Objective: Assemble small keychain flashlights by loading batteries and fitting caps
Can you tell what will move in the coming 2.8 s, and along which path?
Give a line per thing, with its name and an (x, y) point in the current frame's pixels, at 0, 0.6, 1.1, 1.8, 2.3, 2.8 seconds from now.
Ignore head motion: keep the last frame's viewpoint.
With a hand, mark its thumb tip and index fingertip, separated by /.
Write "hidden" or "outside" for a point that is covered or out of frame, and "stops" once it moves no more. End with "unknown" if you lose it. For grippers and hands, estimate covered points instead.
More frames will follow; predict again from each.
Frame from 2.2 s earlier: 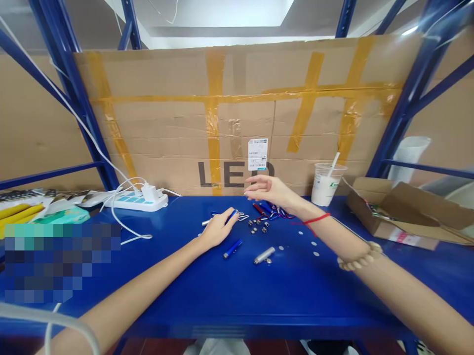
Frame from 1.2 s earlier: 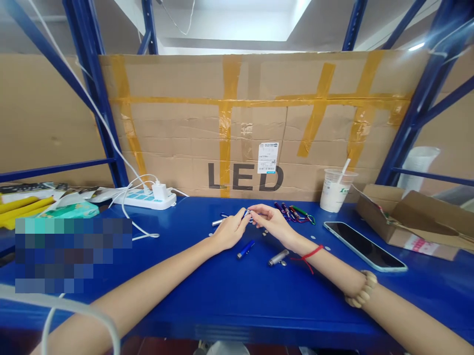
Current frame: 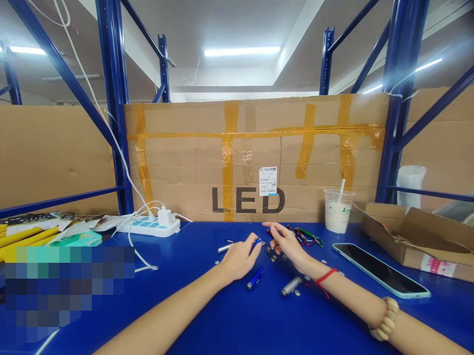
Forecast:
right hand: (267, 225)/(262, 225) (261, 232)/(259, 232) (263, 238)/(261, 239) (262, 240)/(262, 243) (265, 240)/(265, 243) (264, 245)/(268, 253)

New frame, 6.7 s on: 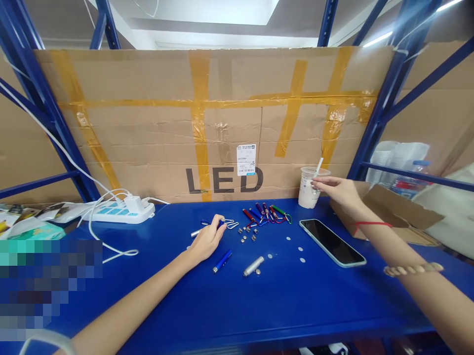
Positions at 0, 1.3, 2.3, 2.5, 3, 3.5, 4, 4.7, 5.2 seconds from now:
blue flashlight body: (221, 223) (227, 236) hidden hidden hidden hidden hidden hidden hidden
silver carabiner clip with cap: (315, 184) (258, 230) (248, 234) (248, 232) (244, 230) (246, 225) (245, 226) (241, 230) (243, 230)
left hand: (225, 224)/(225, 224) (228, 231)/(228, 229) (248, 231)/(252, 238) (247, 231)/(250, 234) (244, 228)/(245, 223) (242, 224)/(244, 222) (245, 228)/(246, 225) (245, 231)/(244, 222) (245, 232)/(246, 227)
right hand: (312, 181)/(312, 179) (249, 221)/(247, 217) (250, 229)/(245, 227) (252, 230)/(247, 229) (247, 237)/(246, 237) (252, 231)/(245, 231) (249, 225)/(248, 223) (243, 230)/(243, 230) (245, 230)/(244, 229)

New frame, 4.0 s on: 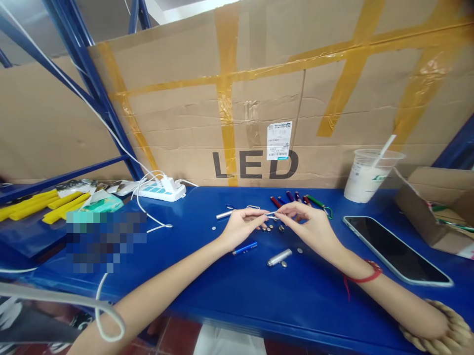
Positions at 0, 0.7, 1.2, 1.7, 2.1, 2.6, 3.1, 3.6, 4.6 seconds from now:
right hand: (276, 214)/(275, 212) (269, 219)/(269, 219) (271, 219)/(270, 218) (273, 220)/(270, 217) (273, 218)/(273, 216) (275, 220)/(273, 220) (276, 221)/(273, 223) (271, 223)/(265, 218) (273, 224)/(263, 219)

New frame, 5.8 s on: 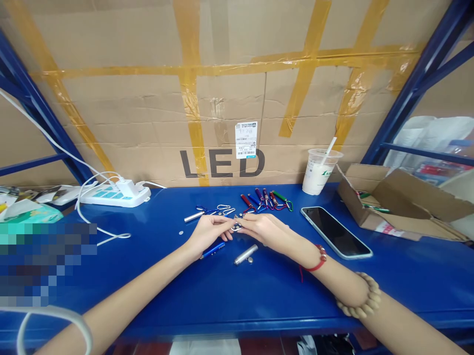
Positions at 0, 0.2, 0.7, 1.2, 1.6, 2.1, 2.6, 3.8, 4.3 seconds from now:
silver carabiner clip with cap: (236, 226) (236, 229) (239, 224) (237, 230) (240, 223) (237, 220) (237, 213) (238, 219) (249, 211)
left hand: (238, 220)/(237, 227) (238, 222)/(237, 230) (238, 221)/(239, 225) (237, 225)/(238, 227) (239, 221)/(239, 221) (237, 218)/(240, 213) (240, 224)/(242, 223) (237, 217)/(241, 220) (222, 218)/(224, 217)
right hand: (239, 230)/(235, 226) (241, 232)/(238, 231) (239, 232)/(234, 226) (240, 234)/(244, 234) (240, 228)/(242, 231) (238, 224)/(239, 228) (241, 214)/(237, 212) (242, 220)/(236, 222) (256, 206)/(255, 210)

